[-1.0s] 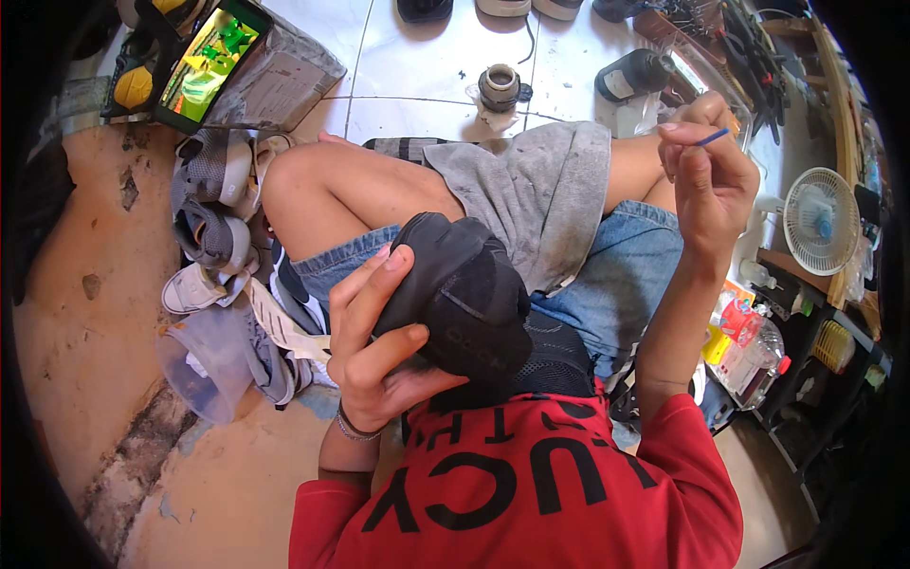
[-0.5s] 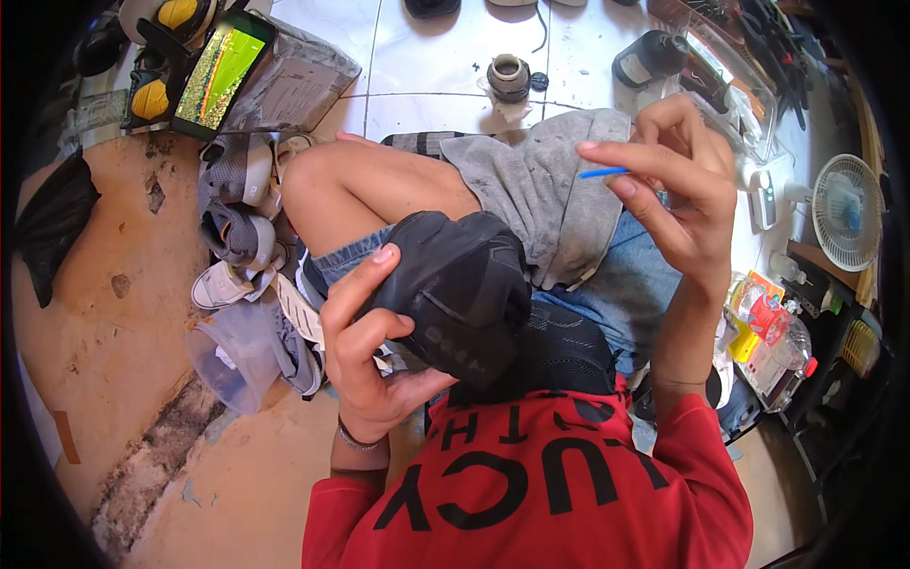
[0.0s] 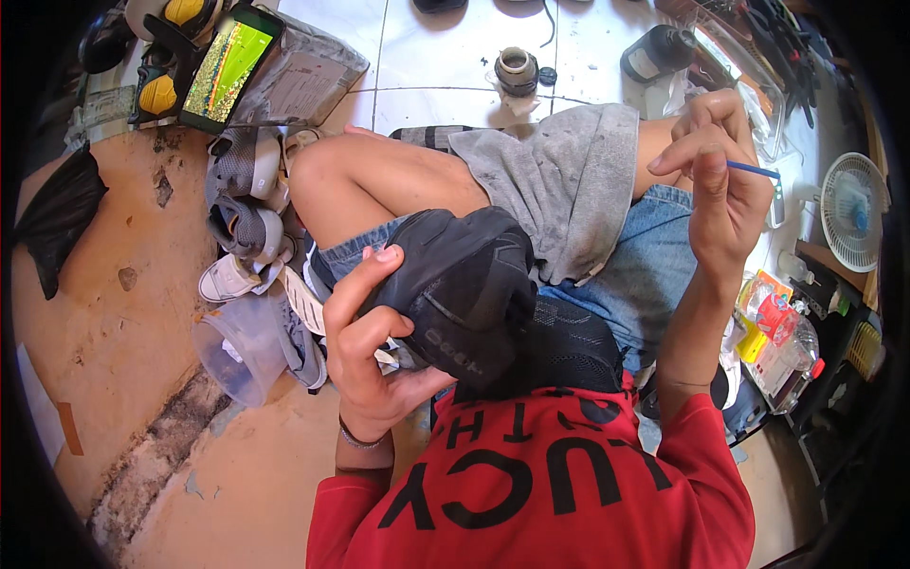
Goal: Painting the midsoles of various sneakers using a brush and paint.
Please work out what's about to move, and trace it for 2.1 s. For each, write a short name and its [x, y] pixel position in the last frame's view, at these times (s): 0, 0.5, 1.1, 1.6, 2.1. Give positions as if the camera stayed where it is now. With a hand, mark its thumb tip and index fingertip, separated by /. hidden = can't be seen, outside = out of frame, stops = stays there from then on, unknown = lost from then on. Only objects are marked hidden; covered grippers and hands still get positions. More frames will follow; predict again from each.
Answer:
black sneaker: [455, 292] [456, 293] [462, 294] [438, 290] [443, 268]
blue-handled paintbrush: [739, 166] [726, 167] [703, 183] [605, 180] [590, 161]
left hand: [482, 344]/[405, 311] [483, 351]/[403, 320] [483, 364]/[417, 321] [449, 338]/[405, 274] [420, 326]/[361, 297]
right hand: [700, 157]/[664, 155] [740, 161]/[672, 152] [727, 186]/[658, 166] [619, 199]/[565, 175] [588, 172]/[549, 165]

